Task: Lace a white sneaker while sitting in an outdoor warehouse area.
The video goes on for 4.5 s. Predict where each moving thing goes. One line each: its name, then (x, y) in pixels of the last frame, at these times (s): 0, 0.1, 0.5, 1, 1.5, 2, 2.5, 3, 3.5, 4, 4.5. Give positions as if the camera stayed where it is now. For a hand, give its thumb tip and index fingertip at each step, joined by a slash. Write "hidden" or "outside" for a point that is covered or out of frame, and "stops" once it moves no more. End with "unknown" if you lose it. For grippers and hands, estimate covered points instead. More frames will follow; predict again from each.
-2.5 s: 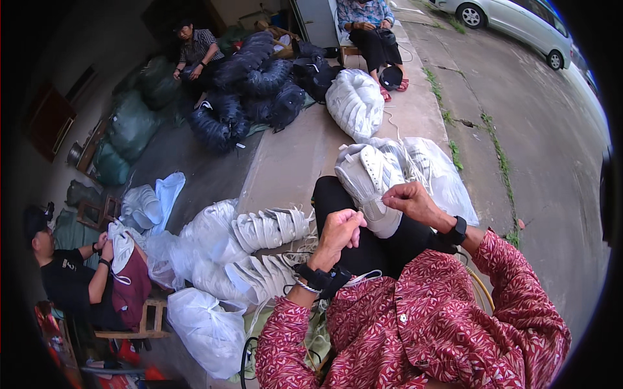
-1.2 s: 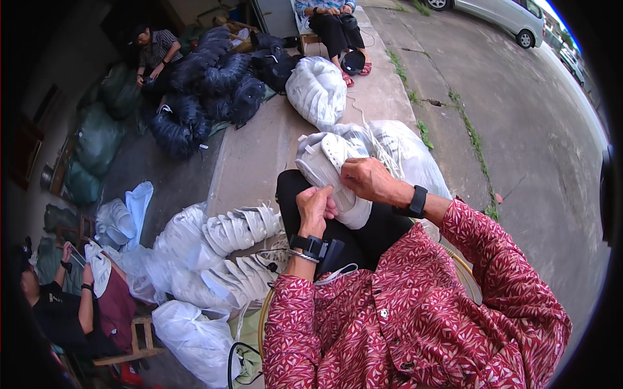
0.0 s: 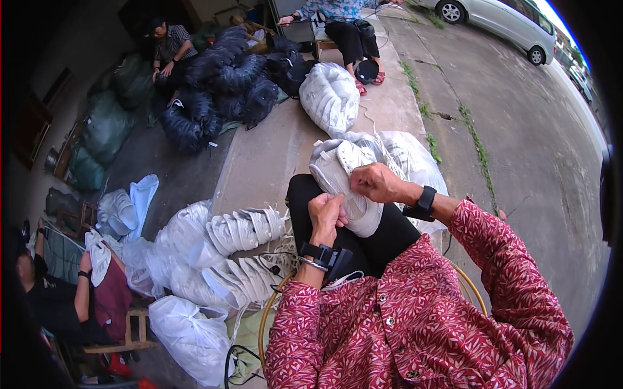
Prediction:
left hand: (343, 193)/(342, 203) (343, 192)/(342, 203) (344, 192)/(342, 201) (342, 192)/(342, 200) (343, 193)/(344, 202) (338, 199)/(340, 203) (339, 198)/(339, 199) (342, 196)/(342, 194) (265, 235)/(262, 232) (331, 215)/(336, 221) (238, 217)/(245, 221)
right hand: (360, 189)/(360, 188) (361, 188)/(361, 187) (357, 190)/(359, 187) (354, 188)/(355, 187) (358, 192)/(353, 182) (344, 199)/(344, 189) (358, 188)/(355, 180) (356, 180)/(350, 159) (387, 174)/(386, 163) (386, 192)/(379, 185) (411, 141)/(408, 142)

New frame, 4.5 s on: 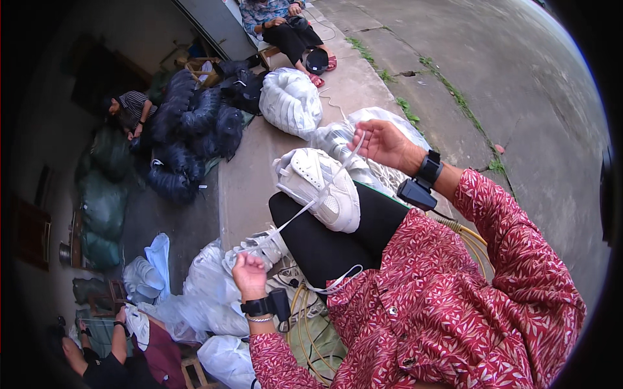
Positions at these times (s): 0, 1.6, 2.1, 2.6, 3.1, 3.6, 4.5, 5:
white shoelace: (322, 193) (335, 188) (338, 187) (332, 190) (325, 194) (320, 202) (295, 239) (298, 237)
left hand: (236, 252)/(244, 254) (237, 380)/(238, 384) (270, 219)/(276, 218) (309, 210)/(315, 219) (311, 208)/(309, 213) (314, 209)/(313, 212) (319, 210)/(318, 210) (319, 197)/(319, 198)
right hand: (361, 124)/(359, 126) (551, 124)/(550, 121) (562, 156)/(561, 152) (451, 136)/(451, 139) (333, 187)/(339, 189) (330, 191)/(334, 187) (315, 200)/(309, 192) (323, 188)/(319, 186)

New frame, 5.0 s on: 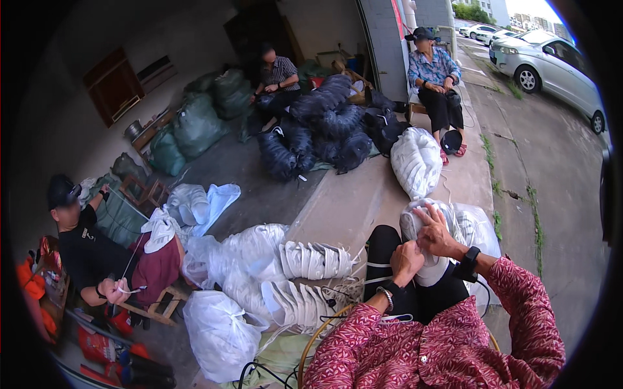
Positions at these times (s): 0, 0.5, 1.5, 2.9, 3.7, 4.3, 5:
white shoelace: (381, 267) (400, 277) (415, 254) (414, 253) (415, 257) (411, 257) (410, 251)
left hand: (417, 249)/(416, 250) (409, 252)/(408, 238) (415, 258)/(410, 249) (414, 256)/(413, 246) (414, 260)/(412, 250) (410, 260)/(410, 250) (413, 254)/(410, 244)

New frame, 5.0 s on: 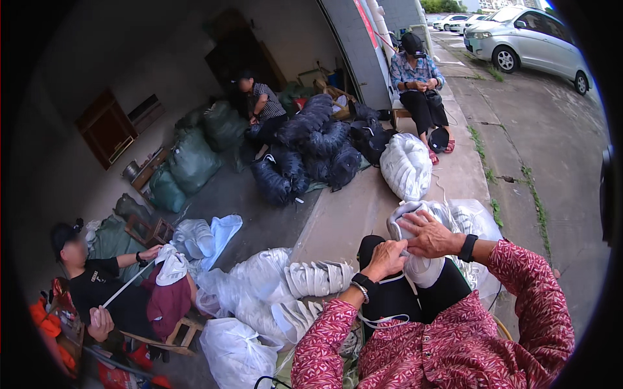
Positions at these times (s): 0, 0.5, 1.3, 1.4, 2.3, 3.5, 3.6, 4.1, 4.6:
white shoelace: (403, 256) (401, 273) (403, 235) (404, 241) (417, 266) (406, 289) (408, 292) stops
left hand: (407, 257)/(403, 249) (405, 258)/(400, 251) (402, 265)/(400, 257) (403, 264)/(400, 255) (453, 295)/(444, 295) (412, 245)/(414, 242) (414, 250)/(409, 251) (428, 268)/(419, 268) (428, 268)/(418, 275)
right hand: (412, 250)/(406, 245) (408, 253)/(403, 248) (402, 208)/(399, 208) (404, 213)/(401, 212) (412, 242)/(416, 236) (422, 247)/(423, 243) (422, 241)/(425, 238) (422, 246)/(424, 235) (424, 248)/(422, 237)

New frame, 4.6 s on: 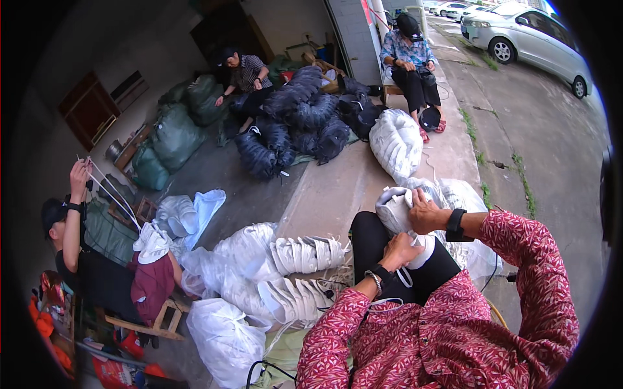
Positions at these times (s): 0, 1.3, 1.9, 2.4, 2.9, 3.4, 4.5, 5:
white sneaker: (404, 222) (408, 223) (408, 223) (407, 219) (424, 216) (417, 216) (409, 217) (406, 221)
white shoelace: (404, 275) (401, 247) (400, 249) (415, 184) (430, 170) (393, 232) (393, 191) (409, 226)
left hand: (423, 246)/(412, 253) (384, 215)/(391, 217) (394, 223)/(396, 226) (435, 271)/(438, 254) (415, 195)/(400, 176) (361, 182)/(373, 191) (424, 243)/(422, 239) (400, 241)/(396, 237)
right hand: (418, 226)/(416, 214) (393, 213)/(393, 215) (395, 219)/(396, 219) (384, 104)/(382, 111) (413, 34)/(408, 45) (402, 234)/(388, 234) (393, 150)/(394, 165) (426, 217)/(428, 222)

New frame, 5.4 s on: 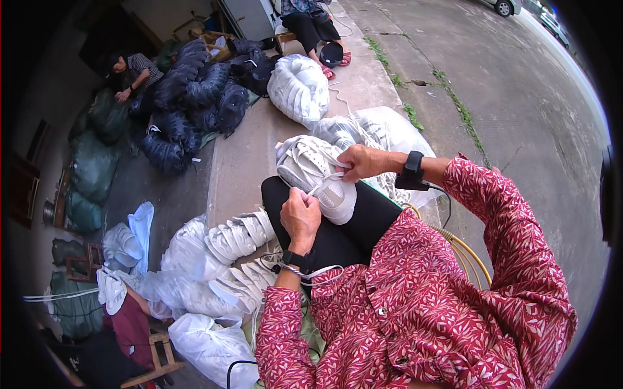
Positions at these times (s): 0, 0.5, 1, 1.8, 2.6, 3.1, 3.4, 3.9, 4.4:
left hand: (310, 196)/(305, 200) (310, 197)/(305, 201) (316, 199)/(310, 201) (309, 195)/(301, 192) (312, 198)/(309, 199) (318, 192)/(320, 190) (323, 191)/(324, 185) (315, 196)/(310, 199) (303, 198)/(306, 200)
right hand: (344, 180)/(347, 176) (333, 169)/(343, 163) (340, 178)/(348, 169) (340, 176)/(346, 168) (342, 170)/(348, 165) (343, 178)/(340, 169) (338, 177)/(337, 170) (340, 168)/(343, 162) (341, 178)/(342, 170)

